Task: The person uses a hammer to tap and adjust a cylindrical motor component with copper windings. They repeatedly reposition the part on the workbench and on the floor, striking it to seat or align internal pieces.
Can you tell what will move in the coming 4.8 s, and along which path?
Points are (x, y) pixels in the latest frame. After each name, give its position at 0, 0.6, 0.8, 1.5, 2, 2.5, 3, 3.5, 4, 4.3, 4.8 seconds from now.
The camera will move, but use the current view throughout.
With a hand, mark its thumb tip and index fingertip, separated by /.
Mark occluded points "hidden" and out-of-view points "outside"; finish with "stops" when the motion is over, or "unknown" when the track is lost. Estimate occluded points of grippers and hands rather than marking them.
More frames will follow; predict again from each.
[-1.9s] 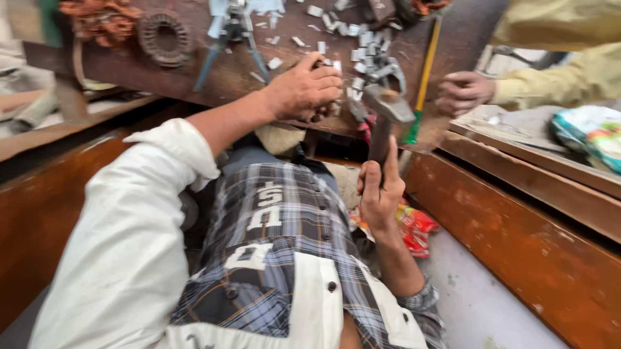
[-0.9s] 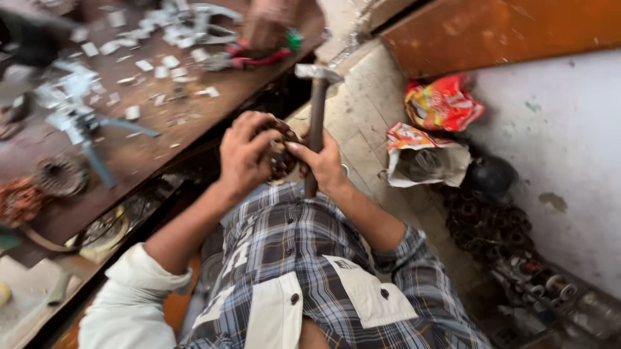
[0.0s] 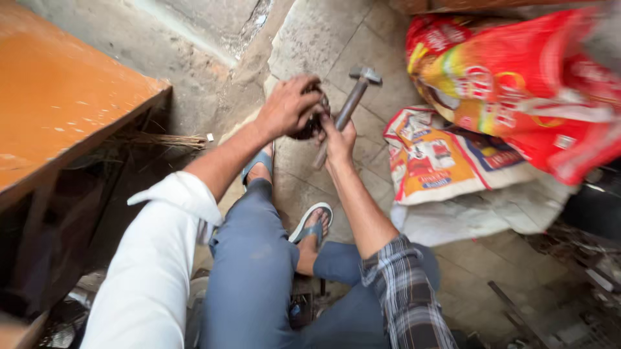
hammer with dark handle: (346, 111) (348, 89) (327, 111) (332, 118) (365, 111) (325, 109) (379, 132) (357, 112) (331, 81) (326, 82) (323, 80)
round motor stator with copper windings: (309, 114) (302, 86) (298, 85) (297, 91) (295, 87) (294, 82) (293, 88) (301, 89) (297, 80) (291, 89) (292, 88)
left hand: (315, 109)/(318, 98) (309, 83)/(312, 75) (308, 83)/(310, 75) (303, 86)/(307, 78) (303, 84)/(304, 76) (302, 90)/(305, 80) (301, 95)/(302, 85) (314, 108)/(316, 97) (290, 84)/(284, 72) (279, 77)/(282, 72) (294, 88)/(298, 80)
right hand: (323, 114)/(329, 116) (338, 101)/(339, 109) (334, 124)/(333, 132) (344, 135)/(342, 135) (339, 134)/(336, 139) (333, 130)/(335, 137) (341, 129)/(338, 136) (326, 124)/(333, 133) (307, 99)/(323, 92) (305, 94)/(318, 86) (303, 93)/(314, 84)

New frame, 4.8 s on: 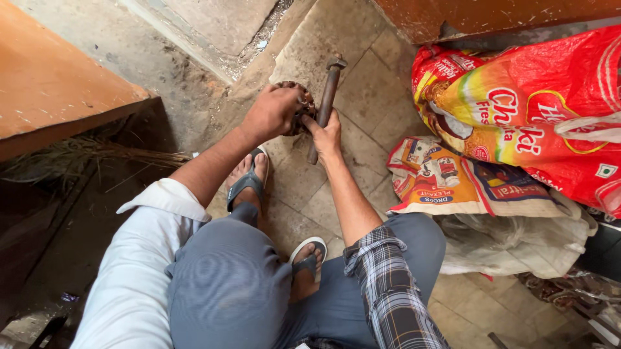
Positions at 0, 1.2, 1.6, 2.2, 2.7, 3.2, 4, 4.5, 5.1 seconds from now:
hammer with dark handle: (326, 105) (416, 177) (408, 182) (414, 173) (345, 119) (300, 130) (358, 104) (342, 99) (336, 106)
round motor stator with copper windings: (294, 109) (296, 114) (296, 114) (300, 114) (298, 110) (285, 113) (302, 114) (298, 118) (301, 124)
thin steel punch: hidden hidden hidden hidden hidden hidden (263, 98) (300, 102) hidden
left hand: (298, 106)/(303, 98) (307, 114)/(305, 104) (309, 114)/(305, 103) (307, 120)/(307, 108) (303, 111)/(301, 97) (240, 94)/(262, 99) (258, 92)/(264, 87) (305, 115)/(308, 105) (299, 134)/(310, 123)
right hand: (304, 116)/(316, 108) (344, 170)/(342, 167) (358, 180)/(349, 171) (351, 175)/(346, 175) (320, 131)/(334, 125) (297, 139)/(315, 130) (330, 118)/(340, 107) (320, 120)/(328, 109) (317, 118)/(322, 110)

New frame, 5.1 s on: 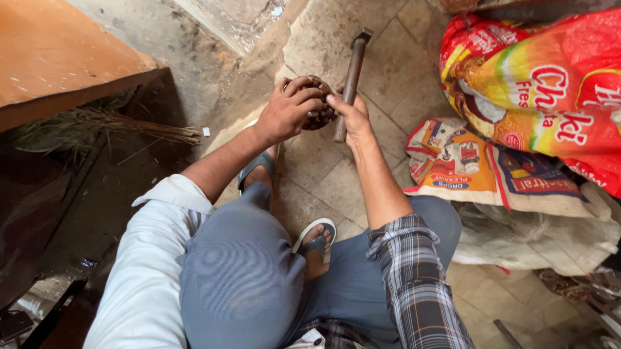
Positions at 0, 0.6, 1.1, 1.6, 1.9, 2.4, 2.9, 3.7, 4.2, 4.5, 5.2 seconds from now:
hammer with dark handle: (350, 83) (379, 69) (388, 116) (358, 137) (358, 145) (405, 134) (404, 153) (373, 132) (423, 152) (441, 159) (369, 104)
round motor stator with copper windings: (311, 103) (323, 101) (321, 96) (319, 93) (316, 99) (320, 95) (314, 95) (316, 97) (311, 96) (319, 96) (327, 102)
left hand: (309, 114)/(321, 102) (325, 106)/(336, 91) (327, 91)/(334, 79) (332, 101)/(334, 87) (329, 101)/(331, 89) (334, 98)/(333, 86) (331, 101)/(330, 91) (330, 100)/(331, 88) (333, 95)/(331, 85) (334, 100)/(332, 89) (328, 94)/(328, 80)
right hand: (329, 96)/(335, 88) (360, 95)/(370, 93) (377, 138)/(381, 132) (358, 161)/(356, 169) (362, 167)/(360, 168) (385, 162)/(373, 169) (385, 171)/(377, 171) (371, 160)/(366, 170) (387, 164)/(379, 173) (384, 163)/(383, 169) (338, 114)/(354, 107)

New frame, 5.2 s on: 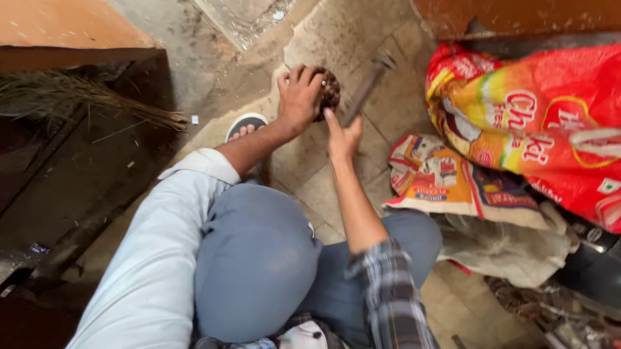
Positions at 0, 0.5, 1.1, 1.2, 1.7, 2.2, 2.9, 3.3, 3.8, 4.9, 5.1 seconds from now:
hammer with dark handle: (357, 102) (347, 78) (345, 79) (344, 83) (341, 80) (382, 123) (399, 131) (455, 152) (355, 127) (355, 136) (407, 147)
left hand: (320, 86)/(322, 72) (321, 84)/(329, 73) (320, 95)/(330, 85) (324, 91)/(331, 83) (319, 96)/(328, 88) (321, 90)/(327, 79) (321, 91)/(324, 77) (324, 96)/(326, 83) (328, 92)/(325, 81) (323, 106)/(325, 92) (327, 92)/(324, 86)
right hand: (327, 108)/(343, 103) (320, 93)/(333, 89) (320, 94)/(333, 91) (320, 94)/(333, 92) (319, 98)/(333, 92) (356, 136)/(361, 134) (373, 153)/(368, 164) (397, 164)/(377, 167) (383, 150)/(372, 162) (356, 153)/(357, 173) (374, 157)/(366, 168)

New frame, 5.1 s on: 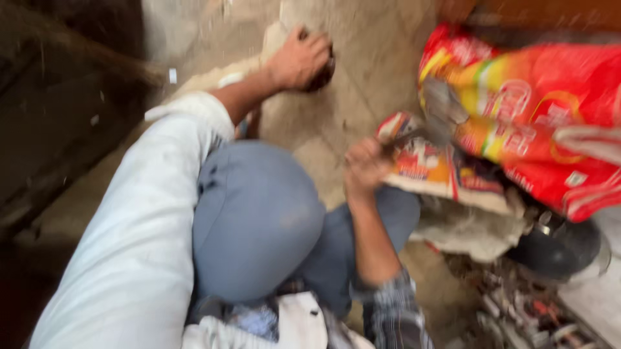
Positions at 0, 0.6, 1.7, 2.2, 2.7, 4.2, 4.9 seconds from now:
hammer with dark handle: (406, 139) (383, 131) (343, 63) (347, 54) (393, 95) (421, 164) (340, 118)
thin steel punch: hidden hidden (321, 55) (318, 56) (322, 73) hidden hidden
right hand: (372, 147)/(362, 156) (357, 136)/(355, 149) (314, 71)/(330, 68) (317, 70)/(331, 65) (361, 109)/(372, 109) (370, 151)/(354, 157) (348, 134)/(343, 149)

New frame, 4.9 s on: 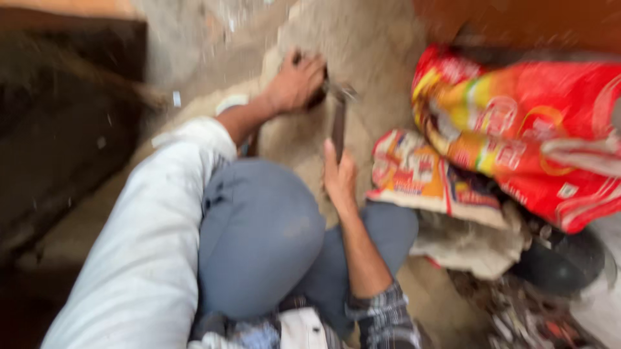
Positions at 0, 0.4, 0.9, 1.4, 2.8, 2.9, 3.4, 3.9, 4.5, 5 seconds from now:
hammer with dark handle: (338, 131) (351, 141) (379, 127) (390, 156) (485, 182) (490, 174) (498, 195) (545, 231) (397, 101) (344, 101)
round motor stator with copper windings: (305, 85) (313, 102) (290, 56) (325, 94) (433, 150) (433, 144) (455, 169) (488, 183) (339, 87) (311, 85)
thin steel punch: hidden hidden (269, 31) (309, 58) outside (362, 12) hidden hidden (266, 36) (314, 68)
left hand: (318, 93)/(321, 77) (327, 94)/(325, 82) (286, 36)/(293, 45) (328, 67)/(337, 57) outside outside (486, 251)/(474, 96) (544, 194)/(476, 152) (282, 27)/(285, 30) (318, 75)/(321, 69)
right hand: (345, 145)/(341, 161) (340, 144)/(338, 162) (360, 139)/(353, 150) (343, 152)/(364, 153) (473, 164)/(466, 156) (479, 160)/(470, 150) (486, 191)/(475, 172) (473, 212)/(501, 207) (362, 102)/(377, 102) (324, 96)/(332, 96)

